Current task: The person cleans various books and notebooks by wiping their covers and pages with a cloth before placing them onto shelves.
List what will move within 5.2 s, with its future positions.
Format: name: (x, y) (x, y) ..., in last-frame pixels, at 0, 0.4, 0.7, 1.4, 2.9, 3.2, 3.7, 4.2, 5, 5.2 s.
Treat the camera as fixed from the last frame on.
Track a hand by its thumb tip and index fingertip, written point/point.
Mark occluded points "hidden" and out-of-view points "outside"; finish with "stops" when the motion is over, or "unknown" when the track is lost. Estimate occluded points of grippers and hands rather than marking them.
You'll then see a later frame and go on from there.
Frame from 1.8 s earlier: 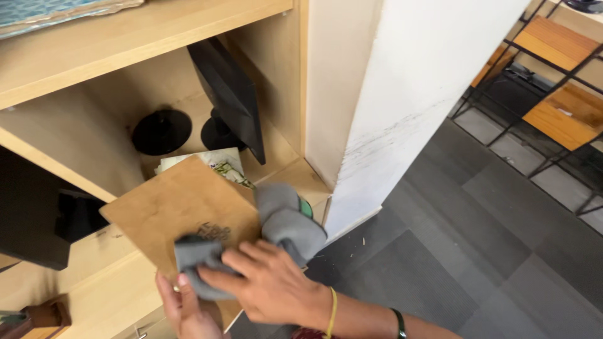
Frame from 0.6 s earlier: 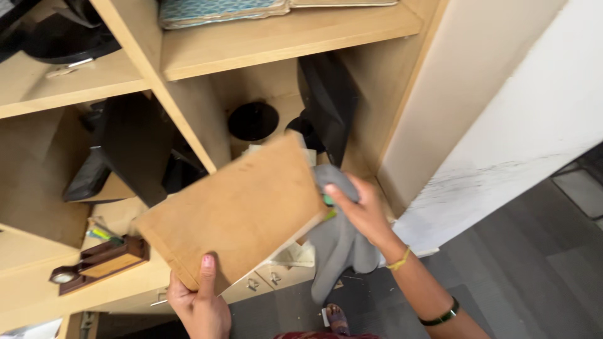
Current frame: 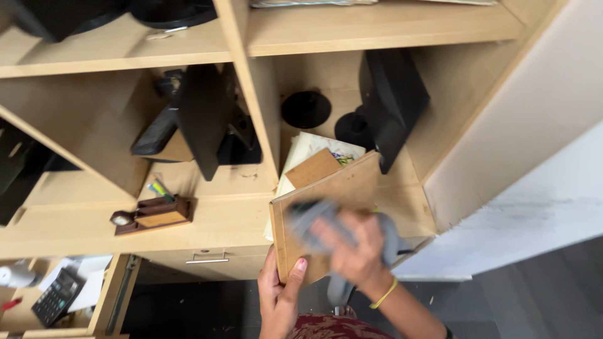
gray cleaning cloth: (330, 231) (321, 235) (310, 246) (368, 239) (496, 93) outside (451, 69) (470, 186) (374, 242) (386, 224)
brown paper-covered notebook: (320, 212) (301, 240) (299, 273) (323, 244) outside outside outside outside stops
brown paper-covered notebook: (314, 169) (314, 169) (314, 169) (314, 169) (314, 169) (314, 169) (314, 169) (314, 169) (346, 147) (340, 118)
left hand: (301, 266)/(296, 245) (293, 276)/(284, 248) (298, 290)/(299, 268) (281, 283)/(274, 264) (318, 247)/(322, 229) (296, 253)/(299, 237) (304, 250)/(305, 237) (318, 219)/(289, 207) (320, 209)/(315, 201) (313, 210)/(305, 197)
right hand: (337, 233)/(318, 220) (332, 253)/(315, 233) (322, 261)/(299, 244) (381, 206)/(387, 188) (521, 3)/outside outside (415, 1)/outside (464, 180)/(467, 154) (372, 208)/(372, 196) (386, 188)/(384, 184)

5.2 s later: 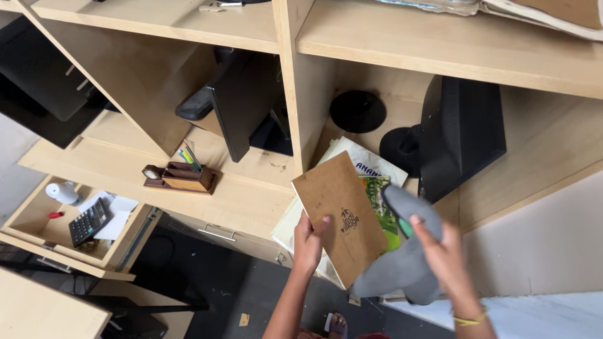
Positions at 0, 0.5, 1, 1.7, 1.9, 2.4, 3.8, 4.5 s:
gray cleaning cloth: (400, 259) (366, 244) (342, 264) (332, 256) (309, 258) (312, 252) (356, 262) (339, 272)
brown paper-covered notebook: (341, 218) (300, 227) (292, 246) (266, 243) (252, 221) (251, 221) (289, 222) (327, 228)
left hand: (325, 218)/(321, 202) (312, 250)/(299, 206) (298, 251)/(287, 215) (251, 243)/(255, 222) (239, 243)/(244, 224) (224, 234)/(231, 219) (285, 246)/(276, 221) (297, 273)/(301, 246)
right hand: (413, 221)/(412, 214) (313, 222)/(318, 188) (348, 207)/(345, 178) (317, 234)/(309, 206) (283, 279)/(266, 252) (311, 273)/(309, 248) (357, 250)/(365, 228) (299, 265)/(271, 252)

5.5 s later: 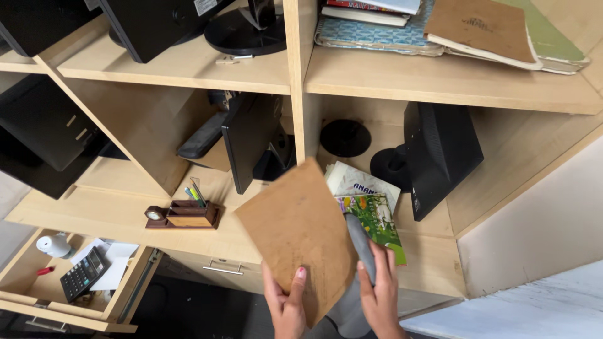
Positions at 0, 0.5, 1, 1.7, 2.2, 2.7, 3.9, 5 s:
gray cleaning cloth: (356, 287) (370, 308) (515, 206) (472, 138) (432, 277) (396, 291) (361, 250) (349, 283)
brown paper-covered notebook: (300, 237) (345, 215) (376, 157) (450, 22) (483, 39) stops
sunflower and purple notebook: (374, 224) (374, 224) (374, 224) (374, 224) (374, 224) (367, 228) (340, 265) (327, 265)
left hand: (302, 269)/(279, 246) (334, 260)/(321, 240) (322, 289)/(327, 270) (342, 287)/(341, 272) (347, 282)/(338, 259) (355, 273)/(337, 249) (333, 291)/(327, 271) (300, 277)/(308, 266)
right hand: (363, 263)/(373, 240) (388, 263)/(403, 251) (474, 142)/(506, 112) (467, 58)/(492, 30) (457, 232)/(464, 231) (396, 258)/(393, 254) (381, 266)/(380, 233) outside/(324, 297)

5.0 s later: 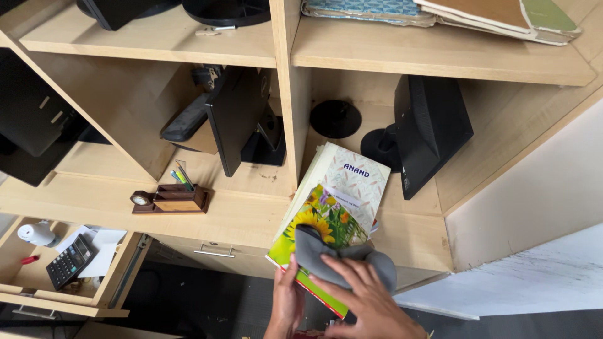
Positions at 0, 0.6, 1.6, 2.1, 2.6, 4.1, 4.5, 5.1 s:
gray cleaning cloth: (339, 262) (378, 307) (387, 226) (377, 236) (350, 258) (359, 246) (347, 275) (552, 150)
sunflower and purple notebook: (316, 245) (377, 223) (339, 246) (340, 267) (327, 239) (305, 210) (316, 193) outside
left hand: (291, 257)/(298, 247) (324, 249)/(303, 216) (318, 268)/(303, 237) (326, 282)/(315, 247) (313, 280)/(302, 253) (308, 251)/(280, 236) (316, 235)/(284, 215) (337, 259)/(343, 242)
right hand: (328, 324)/(314, 276) (389, 251)/(387, 242) (386, 251)/(395, 217) (346, 229)/(338, 204) (330, 273)/(307, 254) (376, 218)/(374, 208) (371, 229)/(358, 220) outside

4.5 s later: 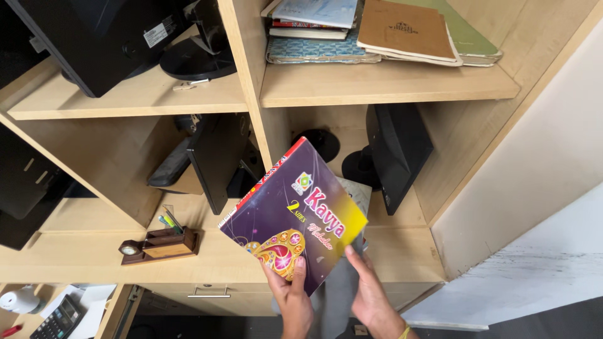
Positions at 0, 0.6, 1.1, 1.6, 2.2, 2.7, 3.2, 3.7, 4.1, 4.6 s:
gray cleaning cloth: (334, 297) (491, 160) (486, 98) (463, 119) (399, 281) (376, 307) (378, 325) (392, 304) (339, 258) (339, 257)
sunflower and purple notebook: (294, 218) (498, 53) (388, 25) (390, 51) stops
cream ANAND log book: (356, 196) (356, 196) (356, 196) (356, 196) (356, 196) (308, 215) (317, 225) (313, 225) (310, 239) (311, 242)
left hand: (300, 260)/(270, 244) (324, 282)/(328, 265) (315, 282)/(317, 265) (309, 281)/(313, 266) (275, 279)/(272, 264) (275, 274)/(267, 265) (297, 280)/(284, 282) (309, 286)/(298, 280) (306, 302)/(298, 296) (323, 296)/(318, 282)
right hand: (352, 248)/(340, 242) (567, 143)/(568, 133) (391, 78)/(392, 48) (459, 45)/(475, 18) (428, 228)/(434, 218) (367, 286)/(370, 269) (367, 290)/(372, 277) (379, 266)/(387, 253) (335, 249)/(340, 216) (325, 279)/(320, 251)

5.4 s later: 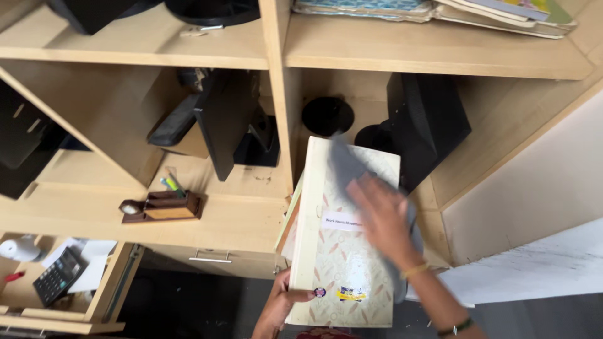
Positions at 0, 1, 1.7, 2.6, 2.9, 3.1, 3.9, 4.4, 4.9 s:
gray cleaning cloth: (363, 184) (392, 201) (327, 262) (414, 187) (359, 168) (345, 192) (378, 268) (418, 304) hidden
cream ANAND log book: (344, 234) (358, 261) (336, 229) (360, 243) (338, 237) (332, 239) (343, 222) (409, 235) (356, 246)
left hand: (311, 299)/(317, 276) (326, 320)/(332, 284) (303, 304)/(299, 279) (315, 318)/(324, 292) (303, 311)/(310, 281) (300, 309)/(307, 279) (329, 310)/(331, 282) (345, 258)/(323, 238) (325, 276)/(326, 264)
right hand: (356, 222)/(346, 192) (356, 179)/(346, 156) (316, 294)/(294, 271) (347, 150)/(340, 126) (318, 187)/(293, 171) (328, 230)/(307, 213) (360, 306)/(352, 280) (445, 283)/(463, 267) (443, 278)/(439, 260)

